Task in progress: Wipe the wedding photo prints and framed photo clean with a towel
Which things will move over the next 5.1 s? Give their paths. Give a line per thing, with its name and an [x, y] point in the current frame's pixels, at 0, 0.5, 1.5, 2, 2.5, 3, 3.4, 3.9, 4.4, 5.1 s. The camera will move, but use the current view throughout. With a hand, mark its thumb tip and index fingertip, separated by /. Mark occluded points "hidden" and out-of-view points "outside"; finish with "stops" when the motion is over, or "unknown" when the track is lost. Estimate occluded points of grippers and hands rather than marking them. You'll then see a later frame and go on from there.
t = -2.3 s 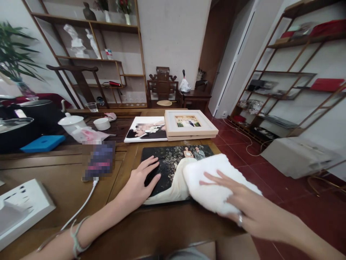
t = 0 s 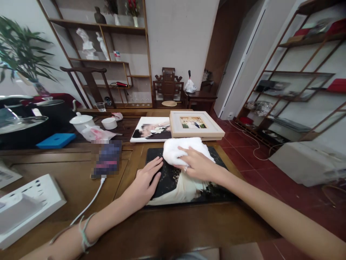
white fluffy towel: [185, 152] [197, 207] [185, 201] [175, 149] [199, 151] [208, 152] [174, 188] [188, 187] [205, 192] [229, 199]
dark wedding photo print with white back and stand: [190, 175] [190, 175] [190, 175] [190, 175] [190, 175] [190, 175] [192, 176] [193, 183] [191, 174] [189, 165]
left hand: [161, 173]/[166, 164] [160, 172]/[166, 163] [151, 162]/[159, 154] [165, 177]/[172, 175] [165, 177]/[170, 173] [152, 160]/[149, 148] [140, 149]/[143, 147] [137, 148]/[148, 152] [160, 164]/[157, 152] [150, 157]/[155, 155]
right hand: [179, 166]/[174, 162] [199, 259]/[180, 239] [192, 249]/[172, 233] [165, 156]/[168, 160] [195, 163]/[191, 159] [209, 169]/[193, 162] [178, 225]/[167, 217] [180, 213]/[173, 206] unknown

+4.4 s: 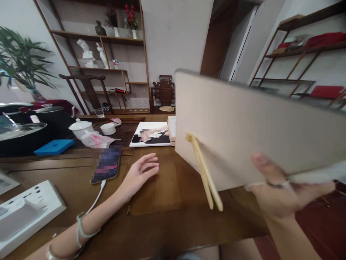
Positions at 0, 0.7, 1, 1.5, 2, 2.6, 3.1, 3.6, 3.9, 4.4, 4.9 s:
white fluffy towel: [202, 192] [225, 198] [257, 177] [260, 144] [212, 167] [210, 167] [210, 166] [210, 166] [206, 155] [203, 155] [217, 180]
dark wedding photo print with white back and stand: [189, 174] [187, 166] [183, 168] [182, 174] [179, 175] stops
left hand: [159, 166]/[156, 156] [149, 160]/[154, 158] [146, 158]/[152, 157] [150, 161]/[155, 160] [156, 170]/[151, 164] [153, 174]/[141, 168] [154, 173]/[142, 167] [154, 175]/[141, 168] [160, 176]/[162, 162] [155, 172]/[161, 161] [153, 171]/[156, 160]

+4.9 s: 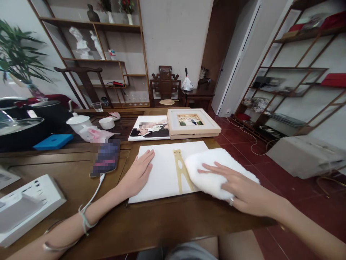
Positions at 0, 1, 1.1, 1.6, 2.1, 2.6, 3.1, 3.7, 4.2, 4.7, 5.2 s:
white fluffy towel: [217, 173] [209, 159] [201, 148] [221, 184] [192, 150] [195, 173] [187, 170] [176, 149] [182, 178] [161, 183] [176, 148]
left hand: [152, 164]/[155, 154] [152, 165]/[154, 154] [153, 166]/[155, 154] [153, 165]/[156, 154] [154, 166]/[156, 154] [152, 167]/[156, 154] [151, 166]/[156, 155] [151, 166]/[156, 154] [151, 168]/[156, 156] [140, 151]/[148, 146] [157, 171]/[162, 160]
right hand: [232, 196]/[221, 199] [216, 177]/[204, 178] [206, 164]/[194, 162] [232, 209]/[215, 211] [188, 164]/[175, 160] [193, 200]/[178, 194] [177, 195]/[172, 193] [169, 167]/[161, 163] [178, 209]/[168, 203] [164, 211]/[160, 210] [175, 164]/[168, 162]

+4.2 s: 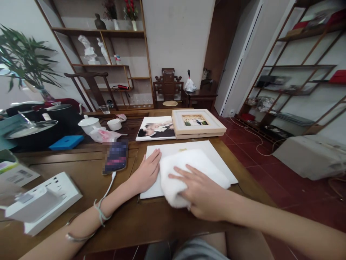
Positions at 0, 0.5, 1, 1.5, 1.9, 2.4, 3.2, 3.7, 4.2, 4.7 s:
white fluffy towel: [190, 175] [170, 180] [183, 147] [185, 145] [217, 150] [221, 161] [215, 148] [220, 162] [209, 158] [199, 153]
left hand: [159, 166]/[163, 155] [150, 150]/[156, 145] [165, 169]/[170, 159] [164, 168]/[169, 158] [166, 168]/[170, 157] [164, 165]/[167, 154] stops
right hand: [188, 204]/[177, 199] [174, 205]/[170, 205] [182, 162]/[176, 160] [190, 155]/[183, 158] [222, 162]/[219, 166] [219, 182]/[217, 185] [207, 165]/[208, 165] [213, 180]/[209, 176] [197, 177]/[193, 176] [189, 171]/[186, 168]

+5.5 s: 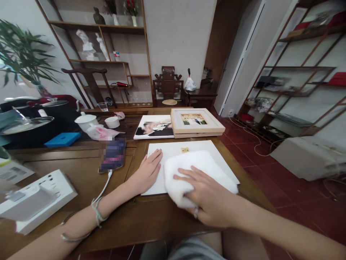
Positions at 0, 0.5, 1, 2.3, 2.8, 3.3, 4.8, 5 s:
white fluffy towel: [197, 177] [187, 156] [191, 155] [164, 144] [216, 148] [211, 145] [211, 157] [198, 143]
left hand: [160, 164]/[165, 155] [159, 165]/[166, 154] [160, 164]/[165, 153] [163, 167]/[170, 160] [163, 167]/[166, 157] stops
right hand: [186, 209]/[182, 202] [174, 178]/[172, 175] [178, 172]/[176, 170] [149, 150]/[156, 151] [207, 159]/[212, 163] [207, 159]/[203, 159] [204, 161]/[207, 164] [189, 152]/[186, 151]

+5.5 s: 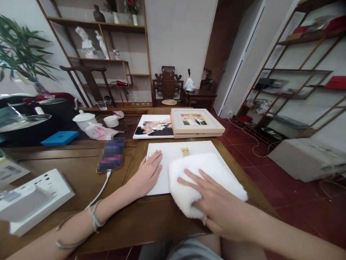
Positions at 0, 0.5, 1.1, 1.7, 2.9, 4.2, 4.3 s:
white fluffy towel: [203, 182] [188, 144] [191, 158] [190, 167] [197, 170] [218, 149] [219, 150]
left hand: [161, 166]/[164, 156] [159, 166]/[164, 156] [159, 166]/[164, 155] [159, 166]/[164, 156] [163, 166]/[169, 161] [162, 166]/[165, 158] [162, 165]/[164, 157]
right hand: [202, 213]/[189, 210] [180, 160]/[176, 157] [184, 180]/[177, 177] [191, 194]/[180, 192] [193, 194]/[184, 192] [212, 160]/[213, 159] [211, 163]/[213, 165]

